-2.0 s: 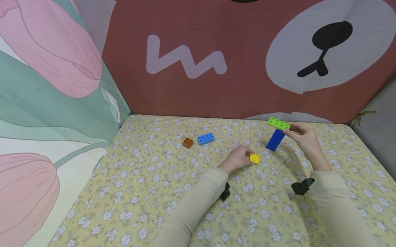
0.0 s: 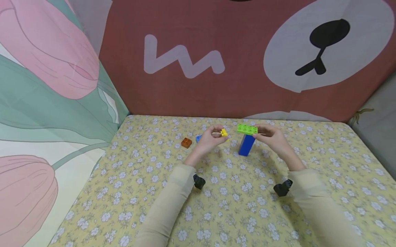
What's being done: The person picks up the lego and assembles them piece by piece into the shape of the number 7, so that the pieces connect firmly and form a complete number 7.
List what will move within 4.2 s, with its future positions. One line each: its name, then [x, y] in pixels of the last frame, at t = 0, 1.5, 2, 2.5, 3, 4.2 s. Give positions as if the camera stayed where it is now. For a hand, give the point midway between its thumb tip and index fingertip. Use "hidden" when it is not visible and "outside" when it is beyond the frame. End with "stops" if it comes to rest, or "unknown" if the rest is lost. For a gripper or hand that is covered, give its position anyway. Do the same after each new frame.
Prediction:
dark blue lego column with green top plate: [247, 139] [239, 143] [240, 144] [240, 146] stops
right hand: [255, 130] [245, 134] [240, 133] [234, 132] [230, 133] [229, 134]

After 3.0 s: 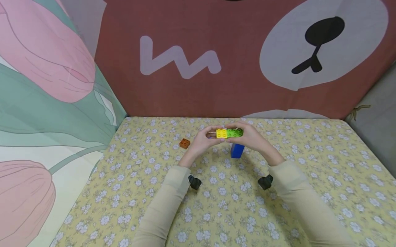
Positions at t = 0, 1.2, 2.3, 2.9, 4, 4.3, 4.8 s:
long light blue lego brick: [199, 139] [199, 139] [199, 139] [203, 138] [207, 121] [211, 121] [221, 130]
left hand: [225, 133] [224, 132] [202, 136] [201, 140] [205, 124] [207, 124] [217, 130]

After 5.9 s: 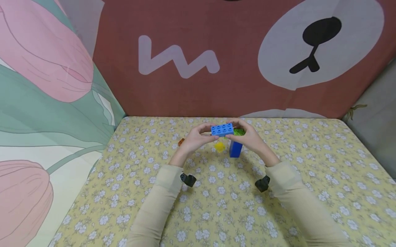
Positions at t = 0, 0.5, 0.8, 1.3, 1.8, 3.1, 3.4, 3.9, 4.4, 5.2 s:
small yellow lego plate: [220, 147] [220, 147] [220, 147] [220, 147] [207, 150] [217, 134] [216, 133] [216, 134] [215, 131] [221, 138]
long light blue lego brick: [222, 130] [223, 130] [226, 129] [229, 129] [230, 127] [230, 127] [229, 129] [228, 129] stops
left hand: [219, 130] [220, 132] [215, 135] [211, 147] [210, 151] [219, 133] [220, 133] [221, 133] [220, 131] [221, 127]

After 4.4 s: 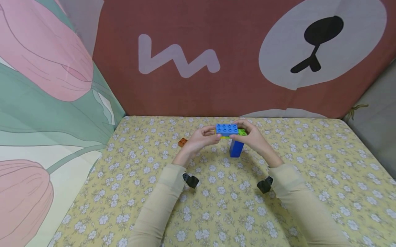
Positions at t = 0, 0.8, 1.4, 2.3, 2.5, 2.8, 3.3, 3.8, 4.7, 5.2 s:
right hand: [232, 129] [233, 127] [235, 126] [227, 137] [229, 135] [229, 133] [229, 134] [230, 133] [229, 134] [241, 130]

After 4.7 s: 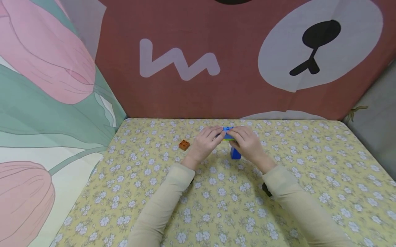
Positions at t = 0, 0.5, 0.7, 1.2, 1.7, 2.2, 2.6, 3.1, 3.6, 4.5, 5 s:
dark blue lego column with green top plate: [236, 152] [237, 145] [237, 145] [237, 145] [237, 145] [237, 145] [237, 145] [233, 145] [229, 145] stops
long light blue lego brick: [227, 132] [228, 132] [228, 132] [226, 131] [226, 131] [226, 131] [225, 131] [221, 131] [217, 132] [213, 130] [213, 130]
small brown lego brick: [184, 145] [184, 145] [184, 145] [184, 145] [184, 144] [185, 144] [184, 143] [196, 124] [213, 122] [224, 126] [225, 126]
left hand: [225, 133] [224, 134] [224, 135] [218, 133] [193, 135] [188, 145] [186, 144] [197, 125] [215, 124] [226, 128] [226, 127]
right hand: [229, 136] [241, 132] [241, 135] [243, 136] [244, 136] [244, 135] [243, 136] [238, 135] [233, 135] [233, 135] [232, 124]

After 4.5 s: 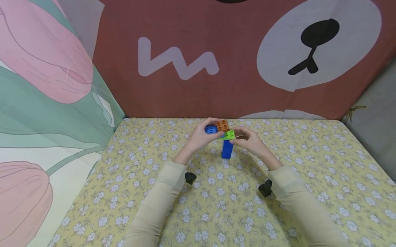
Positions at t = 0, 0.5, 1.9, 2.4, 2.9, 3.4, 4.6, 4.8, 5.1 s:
small brown lego brick: [223, 126] [223, 126] [231, 128] [231, 129] stops
right hand: [232, 135] [231, 124] [235, 127] [234, 129] [233, 134] [231, 137] [233, 128] stops

